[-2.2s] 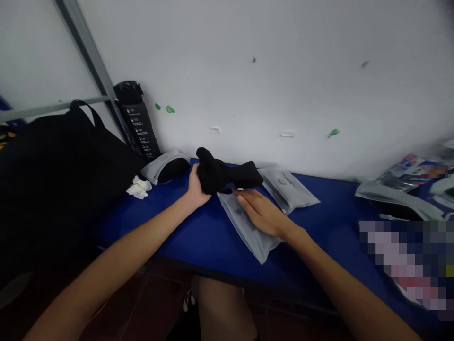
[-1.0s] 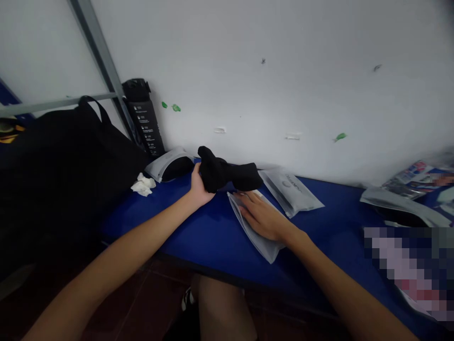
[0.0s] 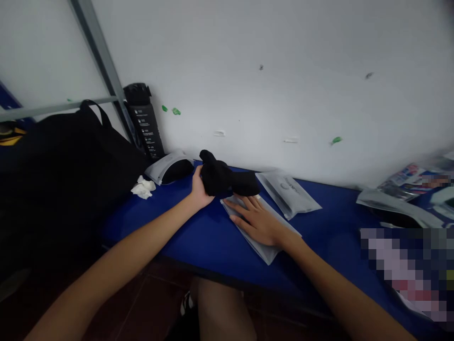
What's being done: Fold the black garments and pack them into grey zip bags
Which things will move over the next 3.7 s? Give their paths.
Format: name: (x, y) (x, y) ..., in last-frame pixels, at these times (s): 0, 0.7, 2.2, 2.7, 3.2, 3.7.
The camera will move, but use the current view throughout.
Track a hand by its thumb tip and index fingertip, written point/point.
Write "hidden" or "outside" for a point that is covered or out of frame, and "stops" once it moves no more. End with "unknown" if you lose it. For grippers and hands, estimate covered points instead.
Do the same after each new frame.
grey zip bag with white label: (260, 227) (283, 266) (299, 250) stops
grey zip bag with printed logo: (289, 194) (289, 194) (278, 183) (284, 188) (280, 187) (277, 185)
right hand: (232, 218)/(223, 201) (265, 235)/(271, 213) (277, 187)/(282, 181) (280, 193)/(284, 178) (273, 193)/(277, 178) (268, 188)/(274, 175)

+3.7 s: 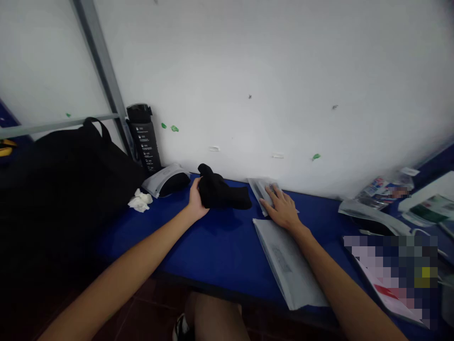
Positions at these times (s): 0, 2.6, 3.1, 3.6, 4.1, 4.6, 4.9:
black garment: (221, 191) (222, 195) (224, 198) (230, 203) (230, 205) (230, 212) (229, 211)
right hand: (261, 199)/(266, 187) (265, 207)/(266, 203) (242, 198)/(241, 192) (248, 200)/(247, 199) (239, 217)/(245, 210) (241, 213)/(245, 217) (243, 218)/(236, 204)

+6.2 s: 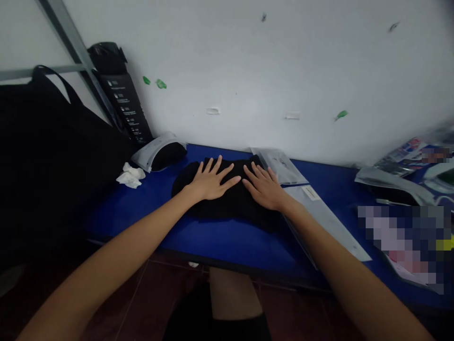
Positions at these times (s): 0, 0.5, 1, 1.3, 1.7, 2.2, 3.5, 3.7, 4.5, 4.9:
black garment: (226, 194) (224, 191) (220, 192) (219, 192) (217, 194) (224, 201) (223, 193) (217, 185) (224, 174) (224, 171)
left hand: (239, 179)/(232, 165) (229, 181)/(225, 165) (222, 181)/(218, 165) (222, 177)/(218, 166) (215, 165)/(215, 159) (213, 171)/(215, 167) (217, 176)/(210, 173) (215, 170)/(208, 169) (228, 190)/(221, 180) (213, 188)/(227, 184)
right hand: (243, 182)/(243, 167) (243, 178)/(240, 167) (250, 181)/(248, 168) (255, 176)/(251, 169) (235, 170)/(230, 163) (251, 182)/(239, 159) (242, 175)/(245, 176) (230, 201)/(240, 193) (247, 186)/(238, 183) (246, 191)/(236, 178)

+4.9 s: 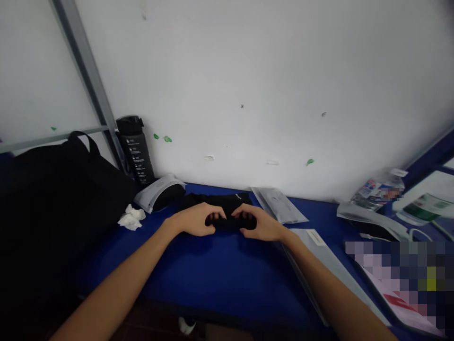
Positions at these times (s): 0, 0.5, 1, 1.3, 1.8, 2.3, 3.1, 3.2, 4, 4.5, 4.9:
black garment: (223, 210) (223, 210) (223, 210) (222, 210) (223, 210) (223, 210) (221, 209) (220, 209) (220, 210) (223, 211) (233, 215)
left hand: (212, 228)/(226, 223) (209, 214)/(211, 210) (206, 208)/(219, 197) (207, 208)/(216, 201) (208, 208)/(217, 207) (208, 208)/(217, 207) (207, 204)/(195, 187) (207, 205)/(199, 190) (209, 205)/(190, 197) (197, 204)/(201, 179) (224, 212)/(228, 194)
right hand: (244, 230)/(234, 217) (251, 212)/(243, 197) (250, 211)/(241, 199) (248, 211)/(237, 201) (248, 213)/(235, 208) (248, 214)/(235, 208) (254, 218)/(238, 208) (256, 218)/(239, 208) (228, 222)/(219, 210) (226, 227)/(218, 213) (220, 237)/(213, 219)

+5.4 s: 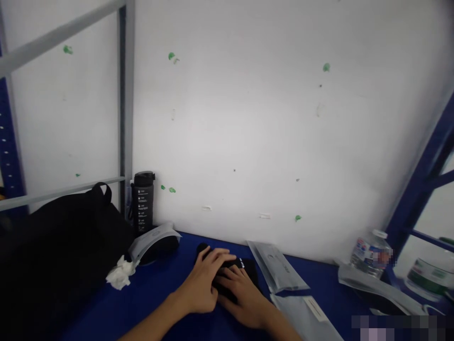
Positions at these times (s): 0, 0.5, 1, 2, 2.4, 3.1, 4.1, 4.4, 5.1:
black garment: (228, 276) (219, 274) (227, 273) (221, 269) (229, 279) (235, 284) (234, 296) (233, 298) (238, 293)
grey zip bag with white label: (309, 322) (309, 322) (309, 322) (309, 322) (309, 322) (309, 322) (309, 322) (309, 322) (298, 321)
left hand: (209, 291)/(236, 258) (196, 262)/(195, 244) (228, 278)/(228, 277) (212, 273)/(209, 249) (214, 286)/(227, 263) (225, 308)/(237, 287) (234, 324)/(243, 273) (234, 325)/(243, 278) (235, 326)/(244, 281)
right hand: (217, 298)/(207, 282) (218, 300)/(208, 275) (236, 276)/(230, 283) (225, 281)/(224, 281) (235, 280)/(228, 285) (248, 260)/(243, 260) (240, 275)/(230, 266) (239, 278)/(227, 264) (267, 299)/(273, 298)

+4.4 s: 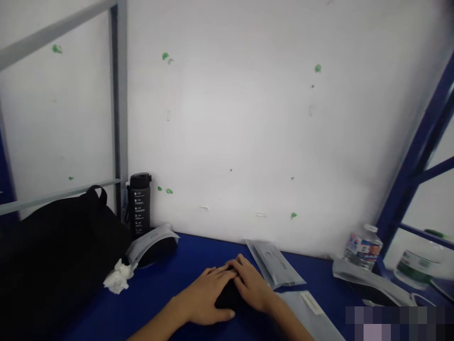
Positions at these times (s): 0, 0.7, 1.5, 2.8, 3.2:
black garment: (233, 296) (237, 291) (233, 311) stops
grey zip bag with white label: (309, 318) (295, 316) (268, 311) (252, 294) (254, 295)
left hand: (234, 323)/(242, 276) (235, 324)/(243, 279) (238, 285)/(240, 285) (223, 271)/(223, 267) (223, 272)/(224, 267)
right hand: (238, 276)/(226, 263) (266, 296)/(271, 295) (241, 265)/(232, 248) unknown

